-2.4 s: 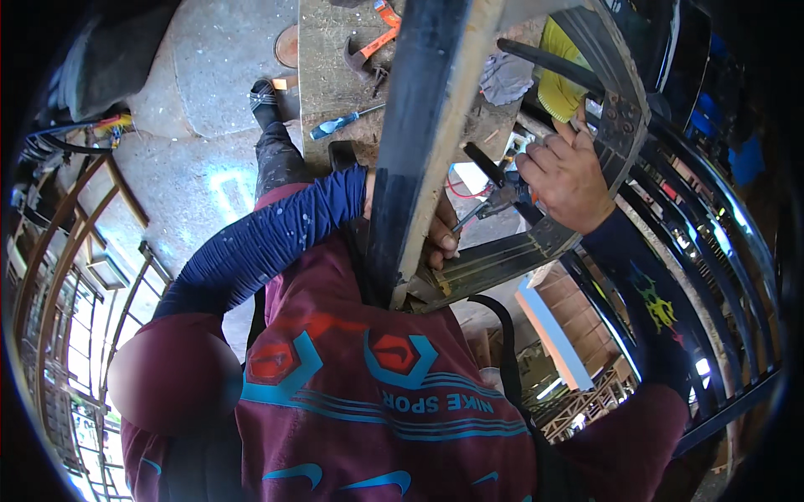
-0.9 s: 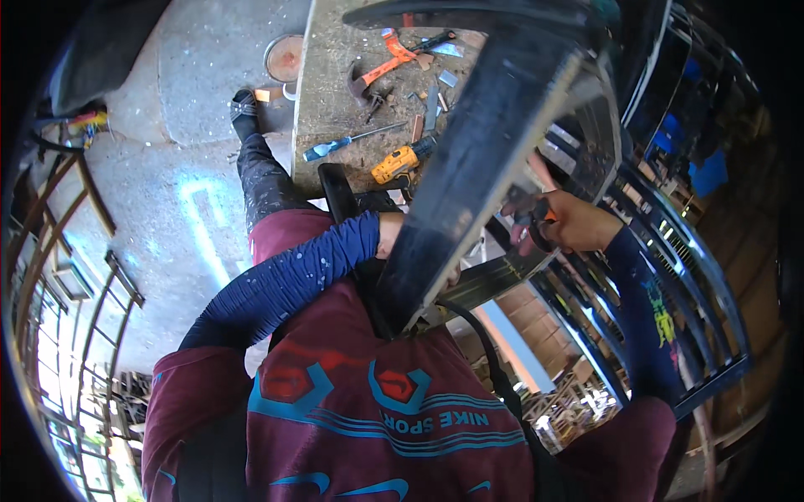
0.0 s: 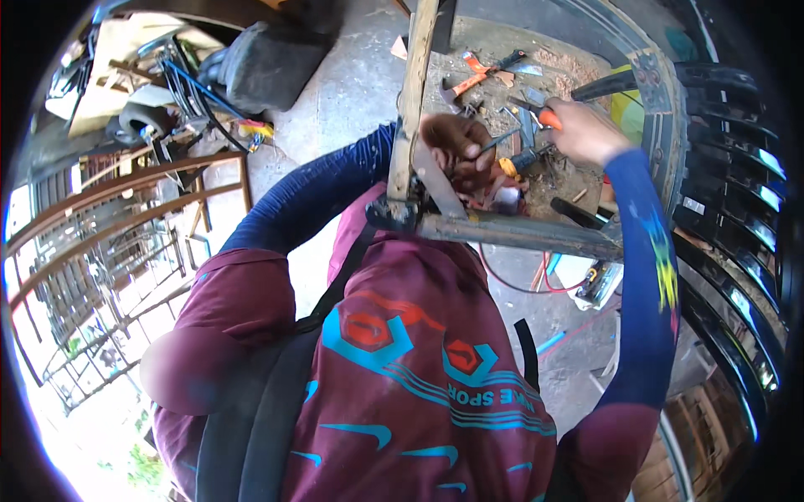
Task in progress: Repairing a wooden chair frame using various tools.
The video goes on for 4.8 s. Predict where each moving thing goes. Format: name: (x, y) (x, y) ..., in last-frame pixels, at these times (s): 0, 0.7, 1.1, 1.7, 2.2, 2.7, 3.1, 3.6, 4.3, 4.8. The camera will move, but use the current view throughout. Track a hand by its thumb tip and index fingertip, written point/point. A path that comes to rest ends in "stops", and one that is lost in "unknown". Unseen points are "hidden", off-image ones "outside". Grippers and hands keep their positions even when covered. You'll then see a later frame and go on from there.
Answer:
light grey rag: (580, 113) (580, 113) (580, 113) (580, 113) (580, 113) (584, 128) (598, 140) (558, 186) (562, 214) (544, 205)
thin metal-shafted tool: (490, 144) (501, 150) (502, 151) (497, 150) (501, 143) (497, 173) (500, 156) hidden hidden hidden
left hand: (469, 151)/(475, 169) (485, 168)/(487, 183) (484, 170)/(485, 189) (484, 160)/(502, 188) (481, 166)/(480, 185) (474, 192)/(474, 214) (484, 180)/(479, 202) (505, 193)/(507, 215) (492, 181)/(487, 207) (493, 194)/(518, 210)
right hand: (553, 134)/(555, 114) (527, 152)/(524, 156) (529, 155)/(535, 154) (535, 145)/(526, 137) (564, 191)/(573, 180) (580, 116)/(597, 124) (589, 112)/(601, 114) (516, 147)/(545, 171) (509, 145)/(539, 170) (530, 155)/(543, 180)

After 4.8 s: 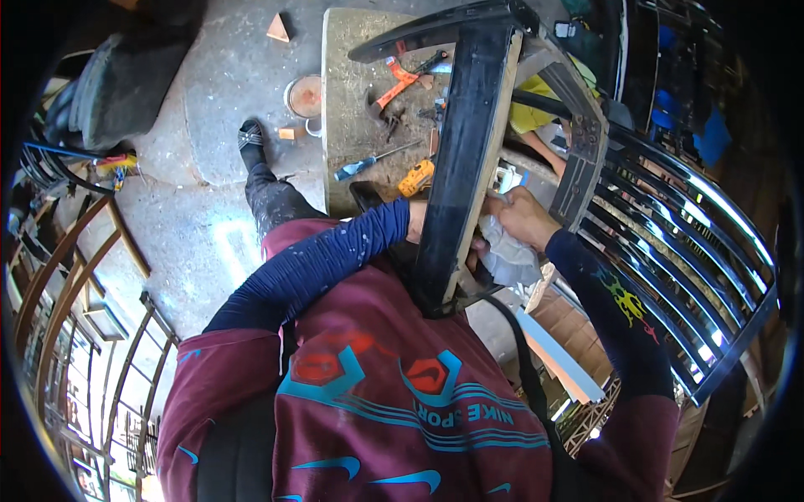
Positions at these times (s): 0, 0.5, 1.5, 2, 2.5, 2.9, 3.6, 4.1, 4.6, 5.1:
light grey rag: (507, 248) (523, 239) (524, 249) (527, 233) (511, 239) (511, 237) (506, 248) (500, 243) (542, 233) (510, 265)
thin metal-shafted tool: hidden hidden (463, 216) (463, 231) (461, 222) (460, 215) (474, 212) (472, 219) (476, 219) (476, 226)
left hand: (466, 240)/(482, 245) (475, 248)/(470, 258) (467, 244)/(464, 254) (461, 243)/(453, 258) (461, 227)/(460, 248) (453, 220)/(443, 243) (457, 220)/(449, 239) (468, 227)/(454, 243) (468, 239)/(452, 252) (474, 242)/(465, 252)
right hand: (491, 205)/(494, 216) (484, 199)/(479, 217) (470, 193)/(472, 213) (475, 200)/(467, 200) (470, 188)/(465, 183) (471, 195)/(463, 180) (489, 218)/(479, 203) (501, 219)/(492, 204) (504, 197)/(502, 187) (481, 221)/(473, 225)

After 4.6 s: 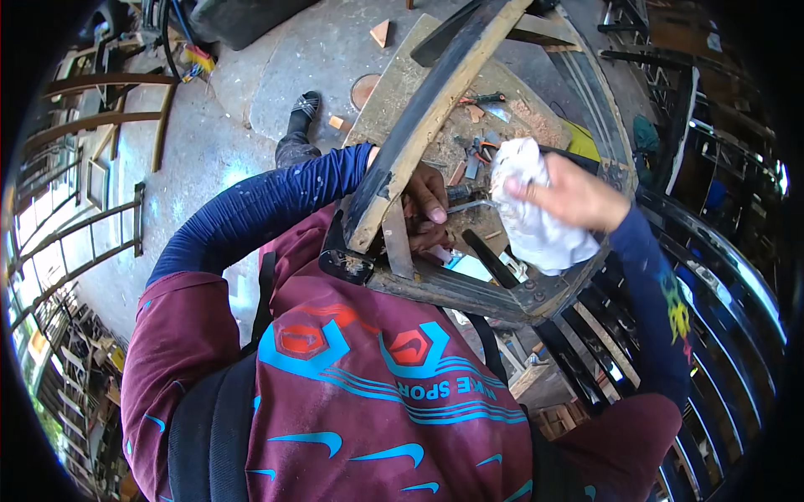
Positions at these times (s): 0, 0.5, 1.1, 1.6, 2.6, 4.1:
light grey rag: (538, 211) (499, 238) (500, 234) (495, 180) (473, 226) (485, 272)
thin metal-shafted tool: (464, 207) (460, 221) (467, 214) (461, 206) (455, 207) (444, 235)
left hand: (444, 223)/(419, 236) (450, 234)/(435, 251) (446, 229)/(426, 246) (447, 220)/(422, 240) (448, 217)/(430, 243) (433, 245)/(421, 260)
right hand: (505, 195)/(507, 201) (468, 213)/(458, 222) (485, 222)/(474, 224) (497, 200)/(499, 195) (476, 198)/(460, 196) (461, 214)/(457, 239)

